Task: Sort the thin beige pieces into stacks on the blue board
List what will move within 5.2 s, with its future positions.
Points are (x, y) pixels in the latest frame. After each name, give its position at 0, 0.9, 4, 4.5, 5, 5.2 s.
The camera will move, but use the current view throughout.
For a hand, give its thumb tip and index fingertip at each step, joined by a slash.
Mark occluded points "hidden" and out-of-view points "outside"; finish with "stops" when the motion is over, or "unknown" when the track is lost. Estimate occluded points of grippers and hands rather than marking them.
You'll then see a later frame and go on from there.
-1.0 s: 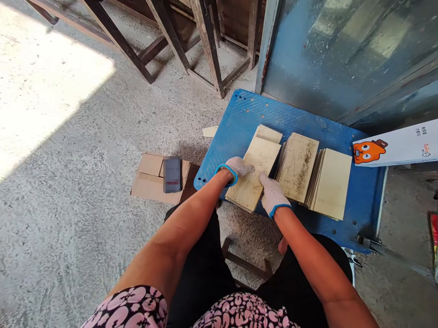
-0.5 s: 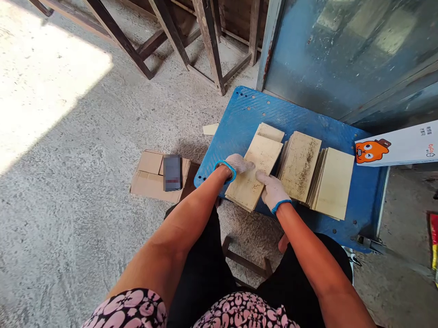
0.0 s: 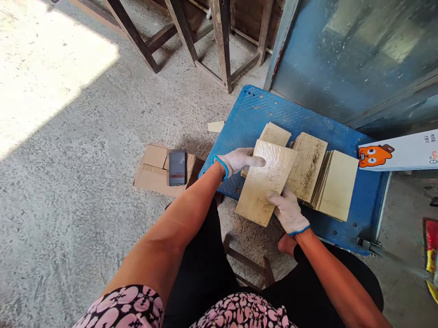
bunch of thin beige sheets: (266, 182) (288, 217) (257, 209) stops
bunch of thin beige sheets: (275, 135) (275, 135) (271, 152) (271, 154) (263, 168) (263, 170)
left hand: (267, 167)/(265, 163) (284, 237)/(279, 217) (255, 163)/(252, 162) unknown
right hand: (266, 193)/(267, 186) (286, 239)/(282, 205) unknown

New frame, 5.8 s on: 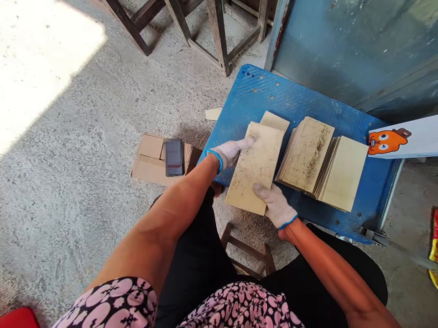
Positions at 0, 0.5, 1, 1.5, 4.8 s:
bunch of thin beige sheets: (255, 168) (279, 185) (295, 206) (257, 228) (255, 207)
bunch of thin beige sheets: (275, 122) (275, 122) (275, 122) (275, 122) (270, 146)
left hand: (258, 142)/(259, 150) (282, 176)/(281, 170) (289, 230)/(292, 213) (243, 207)/(247, 202) (260, 154)/(249, 159)
right hand: (254, 186)/(251, 179) (300, 195)/(285, 172) (301, 226)/(298, 208) (260, 240)/(260, 227) (268, 156)/(265, 159)

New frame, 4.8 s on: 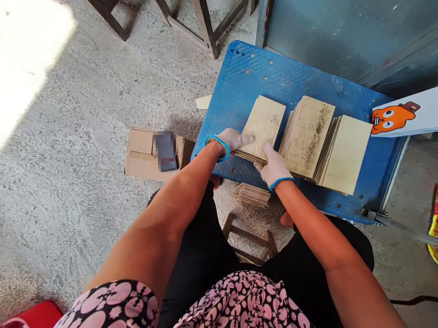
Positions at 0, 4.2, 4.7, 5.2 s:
bunch of thin beige sheets: (261, 129) (250, 207) (253, 198) hidden
left hand: (254, 142)/(243, 147) (245, 188)/(251, 187) unknown
right hand: (263, 143)/(261, 146) (249, 219)/(252, 214) unknown

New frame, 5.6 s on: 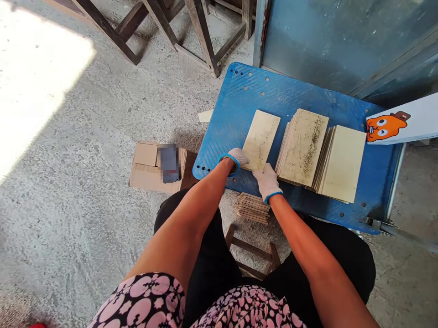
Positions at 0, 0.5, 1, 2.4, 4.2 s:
bunch of thin beige sheets: (260, 141) (256, 146) (252, 150) (274, 262) (249, 218)
left hand: (246, 163)/(244, 163) (251, 156)/(241, 161) (249, 144)/(247, 156) (245, 251)/(265, 236) (249, 174)/(251, 166)
right hand: (254, 171)/(258, 169) (256, 160)/(254, 164) unknown

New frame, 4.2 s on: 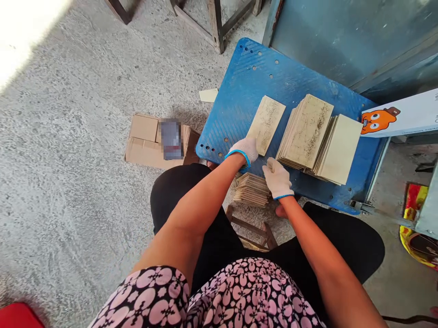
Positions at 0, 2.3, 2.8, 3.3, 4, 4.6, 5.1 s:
bunch of thin beige sheets: (266, 126) (296, 175) (299, 198) (282, 197) (298, 192) (297, 214) (252, 207)
left hand: (254, 154)/(255, 148) (264, 211)/(248, 213) (297, 191)/(292, 166) (273, 158)/(279, 159) unknown
right hand: (265, 168)/(263, 166) (280, 211)/(278, 194) (287, 223)/(288, 210) (284, 217)/(292, 213) (304, 210)/(317, 174) (290, 230)/(296, 213) (250, 223)/(247, 215)

